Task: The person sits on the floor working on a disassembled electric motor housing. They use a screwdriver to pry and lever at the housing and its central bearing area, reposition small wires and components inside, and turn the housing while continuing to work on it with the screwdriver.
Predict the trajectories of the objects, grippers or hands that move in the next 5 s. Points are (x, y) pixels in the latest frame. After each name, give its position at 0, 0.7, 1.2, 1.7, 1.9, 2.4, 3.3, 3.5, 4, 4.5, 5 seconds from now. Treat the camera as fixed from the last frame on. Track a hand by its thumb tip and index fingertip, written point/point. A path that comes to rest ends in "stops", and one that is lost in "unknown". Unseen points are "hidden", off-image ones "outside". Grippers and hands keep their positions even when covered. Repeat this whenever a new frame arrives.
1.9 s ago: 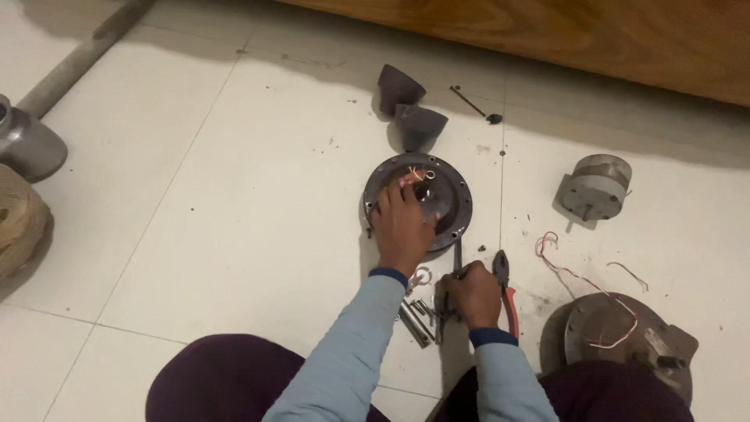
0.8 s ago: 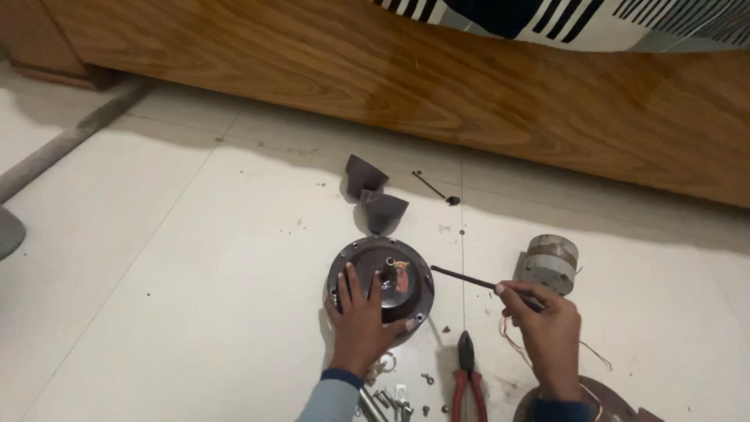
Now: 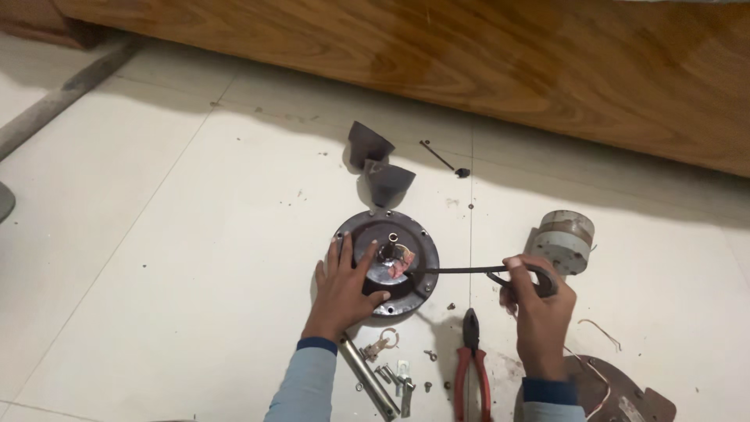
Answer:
round dark motor housing: (384, 264) (386, 263) (388, 262) (394, 263) stops
black loop-handled screwdriver: (490, 271) (482, 286) (476, 284) (485, 287) (485, 287) (471, 269) (492, 280) (487, 283) (492, 275) (500, 277) (499, 281)
left hand: (390, 299)/(375, 240) (403, 308)/(380, 242) (406, 307)/(382, 239) (404, 265)/(376, 226) (409, 262)/(379, 227) (413, 261)/(380, 224) (415, 259)/(379, 223) (414, 260)/(370, 226) (418, 262)/(362, 232) stops
right hand: (514, 261)/(507, 263) (557, 266)/(518, 289) (532, 258)/(507, 281) (503, 258)/(498, 286) (517, 259)/(501, 294) (519, 241)/(485, 256) (580, 258)/(519, 264) (549, 273)/(512, 275) (564, 257)/(510, 284) (575, 263)/(523, 286) (574, 271)/(521, 289)

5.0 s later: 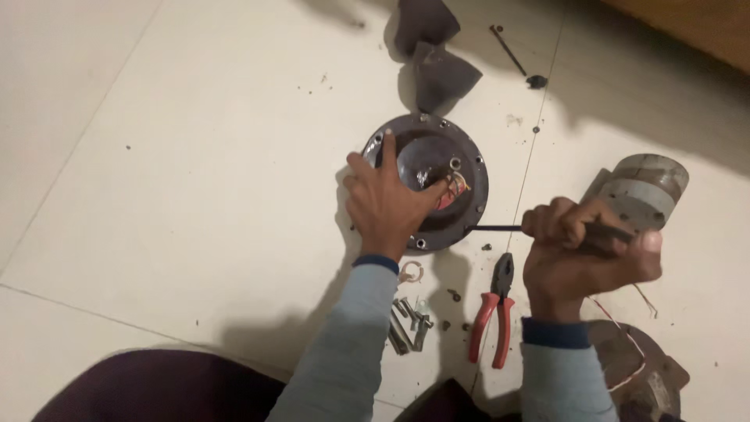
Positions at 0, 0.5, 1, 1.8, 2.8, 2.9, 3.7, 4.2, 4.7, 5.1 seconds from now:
black loop-handled screwdriver: (548, 231) (548, 208) (547, 214) (542, 207) (558, 211) (557, 211) (559, 218) stops
right hand: (656, 242)/(571, 244) (620, 177)/(588, 200) (623, 189)/(605, 234) (602, 175)/(595, 217) (645, 186)/(609, 227) (652, 185)/(605, 224) (649, 204)/(587, 230) (688, 219)/(588, 236) (661, 218)/(589, 241) (659, 217)/(579, 236)

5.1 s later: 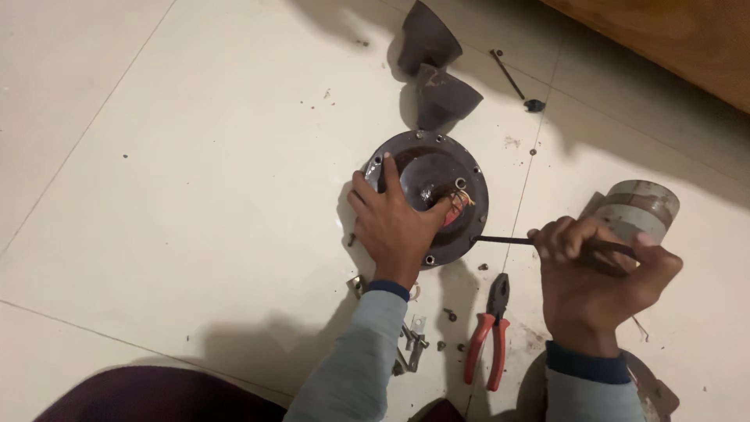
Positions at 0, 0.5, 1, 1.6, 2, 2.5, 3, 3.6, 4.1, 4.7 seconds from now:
black loop-handled screwdriver: (555, 244) (562, 249) (557, 249) (553, 243) (549, 242) (572, 235) (573, 234) (564, 247) (566, 229) (548, 233)
right hand: (653, 246)/(574, 261) (668, 258)/(596, 275) (667, 251)/(596, 271) (643, 230)/(596, 240) (649, 226)/(595, 235) (705, 233)/(619, 221) (690, 233)/(625, 211) (673, 227)/(598, 228) (667, 215)/(603, 222) (593, 216)/(579, 223)

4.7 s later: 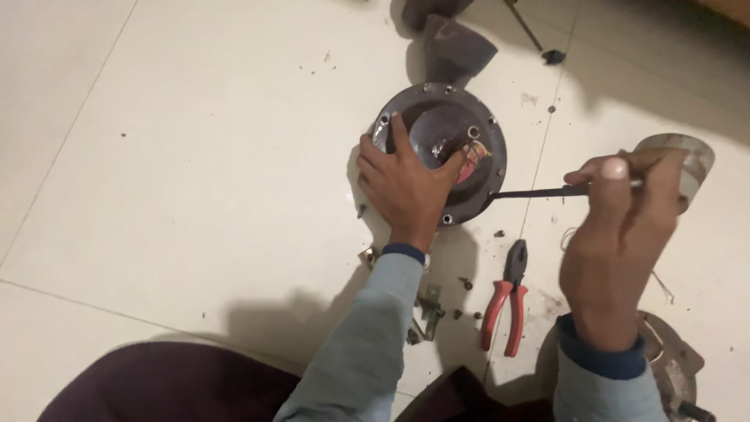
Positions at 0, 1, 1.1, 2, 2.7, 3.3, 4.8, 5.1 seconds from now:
round dark motor housing: (441, 154) (442, 154) (442, 154) (441, 155) (440, 155) (439, 154) (427, 154) (421, 155)
black loop-handled screwdriver: (574, 191) (569, 185) (569, 186) (595, 170) (572, 183) (575, 162) (530, 213) (530, 213)
small dark screw: (491, 196) (491, 196) (491, 196) (491, 196) (491, 196) (491, 196) (473, 191) (471, 192)
left hand: (461, 154)/(395, 119) (462, 155)/(395, 119) (463, 155)/(396, 120) (463, 153)/(394, 118) (461, 155)/(394, 119) (461, 154)/(393, 120) (440, 151)/(390, 112) (432, 157)/(386, 112)
right hand: (627, 169)/(608, 179) (651, 190)/(611, 176) (654, 193)/(613, 183) (655, 158)/(684, 126) (636, 168)/(609, 167) (665, 156)/(629, 156) (468, 188)/(476, 191) (464, 203)/(466, 195)

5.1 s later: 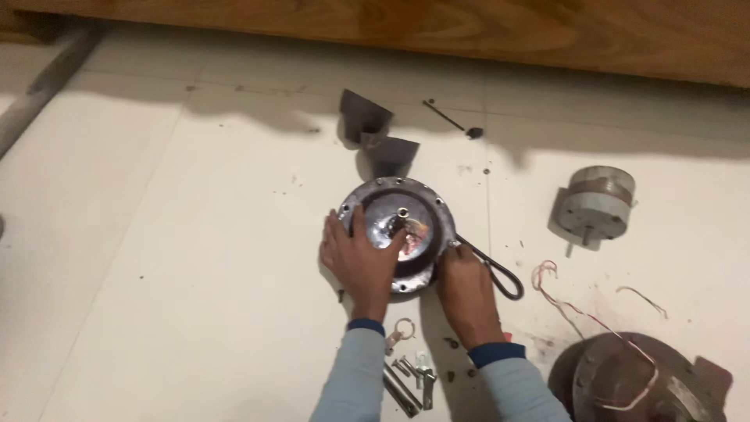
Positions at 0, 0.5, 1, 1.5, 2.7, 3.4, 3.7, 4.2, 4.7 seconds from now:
round dark motor housing: (396, 234) (395, 234) (398, 232) (397, 230) (410, 228) stops
left hand: (406, 234)/(358, 207) (363, 247)/(333, 233) (348, 265)/(342, 237) (352, 255)/(335, 231) (362, 241)/(348, 216) (366, 238)/(352, 212) stops
right hand: (445, 267)/(446, 259) (441, 262)/(452, 257) (440, 261)/(446, 252) (434, 268)/(444, 260) (438, 273)/(451, 276) (440, 274)/(454, 279) (449, 284)/(451, 273) (442, 272)/(453, 274) (442, 276)/(449, 274)

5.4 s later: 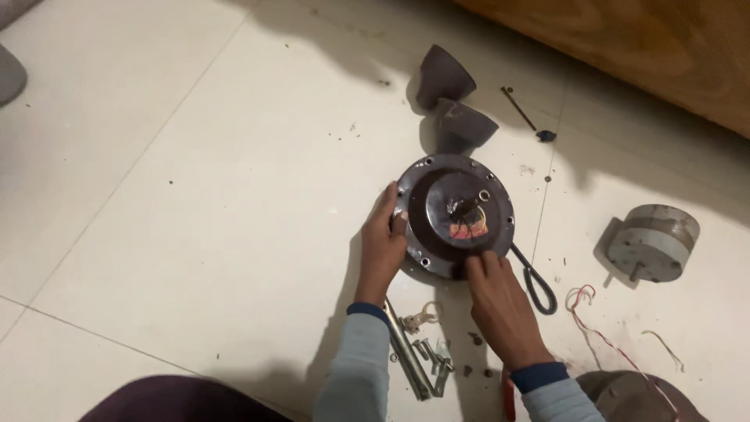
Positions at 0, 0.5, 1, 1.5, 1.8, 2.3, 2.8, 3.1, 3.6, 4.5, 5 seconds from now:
black loop-handled screwdriver: (527, 270) (527, 270) (527, 270) (527, 270) (527, 270) (527, 269) (519, 266) (574, 256) (595, 273) (558, 297) (559, 297)
small dark screw: hidden hidden (470, 270) (470, 272) (484, 274) (464, 363) stops
left hand: (403, 212)/(393, 180) (404, 212)/(394, 181) (406, 211)/(396, 179) (407, 211)/(397, 179) (406, 212)/(396, 180) (424, 242)/(399, 188) (439, 279)/(406, 225) (433, 273)/(399, 218) (441, 277)/(428, 193) (455, 277)/(450, 210) (455, 276)/(450, 209)
right hand: (482, 284)/(476, 271) (478, 275)/(479, 265) (473, 272)/(481, 268) (474, 275)/(482, 266) (503, 275)/(492, 268) (518, 274)/(536, 256) (510, 277)/(518, 277) (568, 264)/(566, 263) (599, 270)/(601, 267) (563, 291)/(574, 288) (565, 291)/(578, 289)

